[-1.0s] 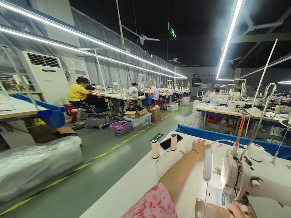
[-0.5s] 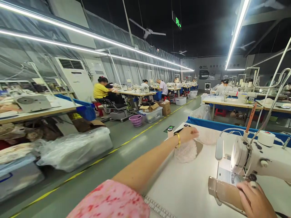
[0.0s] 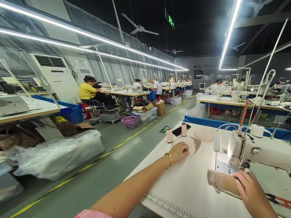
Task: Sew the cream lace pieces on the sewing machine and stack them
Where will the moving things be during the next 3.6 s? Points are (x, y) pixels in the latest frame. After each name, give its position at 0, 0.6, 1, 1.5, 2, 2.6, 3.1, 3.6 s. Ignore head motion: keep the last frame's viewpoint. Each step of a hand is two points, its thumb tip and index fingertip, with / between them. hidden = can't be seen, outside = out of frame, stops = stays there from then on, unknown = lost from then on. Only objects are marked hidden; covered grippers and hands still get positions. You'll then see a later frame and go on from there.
cream lace piece: (187, 146) (227, 194) (231, 192) (233, 183) (232, 183) stops
left hand: (188, 152)/(186, 154) (224, 180)/(223, 178) (224, 178)/(221, 179) (227, 177)/(225, 183) (226, 178)/(224, 180) (225, 179)/(225, 180) (230, 179)/(226, 181) (230, 180)/(229, 180)
right hand: (236, 179)/(232, 177) (231, 181)/(226, 179) (232, 180)/(230, 182) stops

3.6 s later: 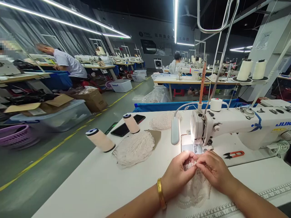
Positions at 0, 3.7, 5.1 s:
cream lace piece: (197, 185) (201, 173) (199, 174)
right hand: (199, 163)/(199, 168) (201, 161)/(196, 159) (207, 159)/(198, 159)

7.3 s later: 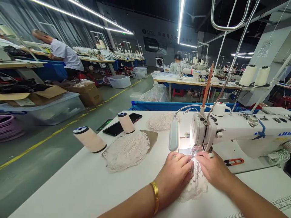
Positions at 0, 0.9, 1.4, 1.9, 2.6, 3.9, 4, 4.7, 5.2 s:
cream lace piece: (196, 180) (194, 179) (195, 160) (195, 160) (193, 163) (195, 158) (194, 159) stops
left hand: (188, 170)/(193, 168) (185, 199)/(192, 175) (186, 163)/(190, 168) (190, 166)/(189, 170) (198, 168)/(191, 175) (189, 167)/(194, 171) (187, 167)/(195, 170) (195, 166)/(186, 170) (191, 177)/(190, 185)
right hand: (204, 163)/(195, 161) (200, 196)/(195, 179) (201, 161)/(198, 166) (201, 156)/(199, 162) (198, 162)/(200, 169) (199, 165)/(202, 170) (197, 169)/(198, 167) (200, 160)/(196, 163) (197, 181)/(202, 185)

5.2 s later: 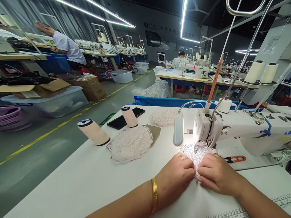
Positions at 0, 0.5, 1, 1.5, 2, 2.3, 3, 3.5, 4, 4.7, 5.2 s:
cream lace piece: (196, 156) (195, 153) (195, 151) (193, 146) (192, 143) (192, 142) (195, 168) (197, 171) (199, 168) (195, 155) (195, 151)
left hand: (193, 172)/(192, 180) (194, 166)/(194, 173) (192, 164)/(196, 169) (192, 160)/(194, 164) (191, 158)/(194, 161) (191, 158)/(194, 161) (190, 157)/(185, 167) (192, 163)/(195, 167) (194, 165)/(196, 168) (194, 172)/(197, 179) (192, 166)/(196, 170)
right hand: (199, 176)/(204, 180) (200, 168)/(203, 174) (201, 165)/(200, 171) (201, 162)/(198, 164) (202, 160)/(197, 157) (203, 159)/(197, 158) (203, 163)/(196, 164) (207, 165)/(198, 169) (208, 163)/(199, 167) (207, 171)/(200, 177) (207, 165)/(200, 169)

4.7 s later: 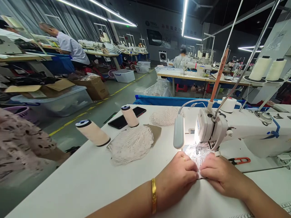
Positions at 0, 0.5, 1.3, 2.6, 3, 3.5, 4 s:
cream lace piece: (197, 156) (197, 152) (194, 144) hidden (191, 155) (190, 156) (187, 157)
orange thread snips: (239, 160) (239, 160) (239, 160) (238, 165) (200, 169) (194, 168) (192, 178)
left hand: (195, 174)/(198, 181) (194, 167)/(198, 172) (193, 159)/(196, 163) unknown
right hand: (209, 173)/(202, 180) (209, 166)/(201, 171) (211, 161)/(200, 159) (236, 164)/(234, 165) (199, 167)/(203, 171) (195, 166)/(199, 170) (193, 174)/(200, 178)

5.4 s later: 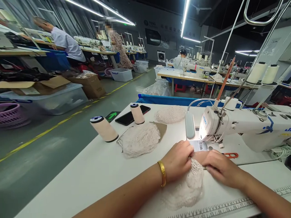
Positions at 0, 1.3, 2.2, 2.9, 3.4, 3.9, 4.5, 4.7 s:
cream lace piece: (187, 185) (187, 169) (191, 167) (199, 176) (198, 166) (199, 164) (199, 161) (199, 160)
left hand: (186, 160)/(189, 159) (198, 154)/(193, 152) (202, 158)/(204, 155) (210, 163)/(202, 169) (197, 155)/(197, 154) (198, 159)/(198, 165) (199, 154)/(199, 159) (200, 153)/(199, 158)
right hand: (209, 166)/(205, 169) (200, 159)/(199, 158) (203, 154)/(203, 160) (205, 162)/(209, 164) (205, 154)/(205, 158) (207, 157)/(205, 163) (211, 155)/(203, 156) (210, 154)/(202, 152)

